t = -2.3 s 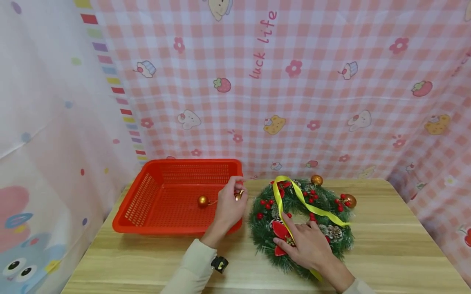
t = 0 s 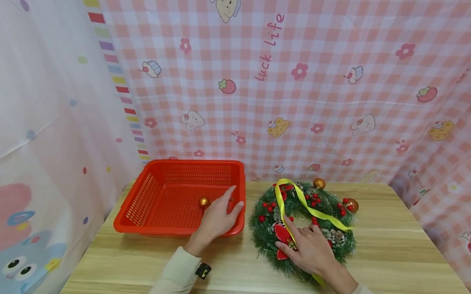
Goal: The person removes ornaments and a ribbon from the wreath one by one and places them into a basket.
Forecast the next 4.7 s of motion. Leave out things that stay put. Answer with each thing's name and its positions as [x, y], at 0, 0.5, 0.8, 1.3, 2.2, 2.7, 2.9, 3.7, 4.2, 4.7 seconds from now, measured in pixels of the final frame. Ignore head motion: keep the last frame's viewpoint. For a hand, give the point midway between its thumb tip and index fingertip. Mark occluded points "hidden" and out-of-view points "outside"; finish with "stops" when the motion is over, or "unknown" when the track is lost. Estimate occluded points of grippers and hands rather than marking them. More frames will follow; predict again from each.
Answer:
glittery gold bauble: [319, 184] [319, 184] [312, 182] [304, 180] [304, 180] [303, 180] [299, 179] [273, 186] stops
right hand: [276, 226] [275, 227] [277, 233] [283, 231] [264, 210] [264, 212] [262, 214] [275, 240] [276, 221] [271, 200]

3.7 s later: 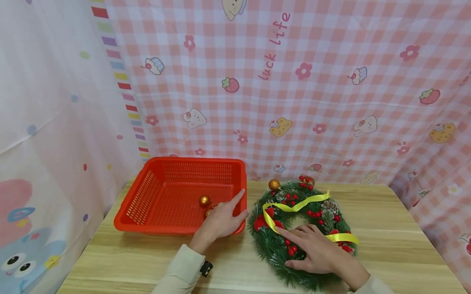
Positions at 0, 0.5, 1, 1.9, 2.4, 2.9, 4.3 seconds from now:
glittery gold bauble: [274, 185] [273, 187] [273, 187] [268, 191] [257, 205] [260, 214] [260, 218]
right hand: [276, 240] [277, 221] [272, 200] [265, 211] [266, 225] [274, 226] [273, 221]

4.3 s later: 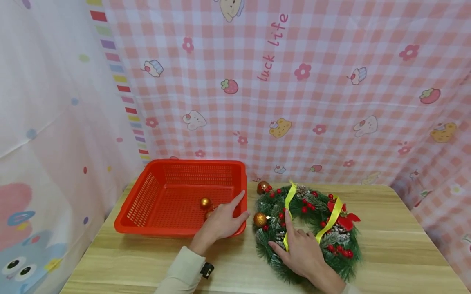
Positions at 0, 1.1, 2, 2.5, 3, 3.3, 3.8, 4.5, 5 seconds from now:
glittery gold bauble: [260, 220] [266, 233] [268, 232] [269, 229] [270, 225] [271, 225] hidden hidden hidden
left hand: [246, 198] [261, 204] [275, 218] [275, 219] [275, 215] [277, 214] [281, 212] [280, 214] [283, 216]
right hand: [274, 222] [287, 225] [286, 226] [286, 226] [285, 227] [285, 227] [285, 228] stops

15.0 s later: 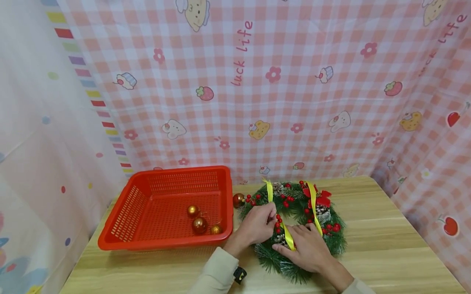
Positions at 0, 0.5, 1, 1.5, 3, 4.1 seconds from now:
left hand: [270, 216] [266, 216] [265, 216] [266, 215] [262, 224] [258, 214]

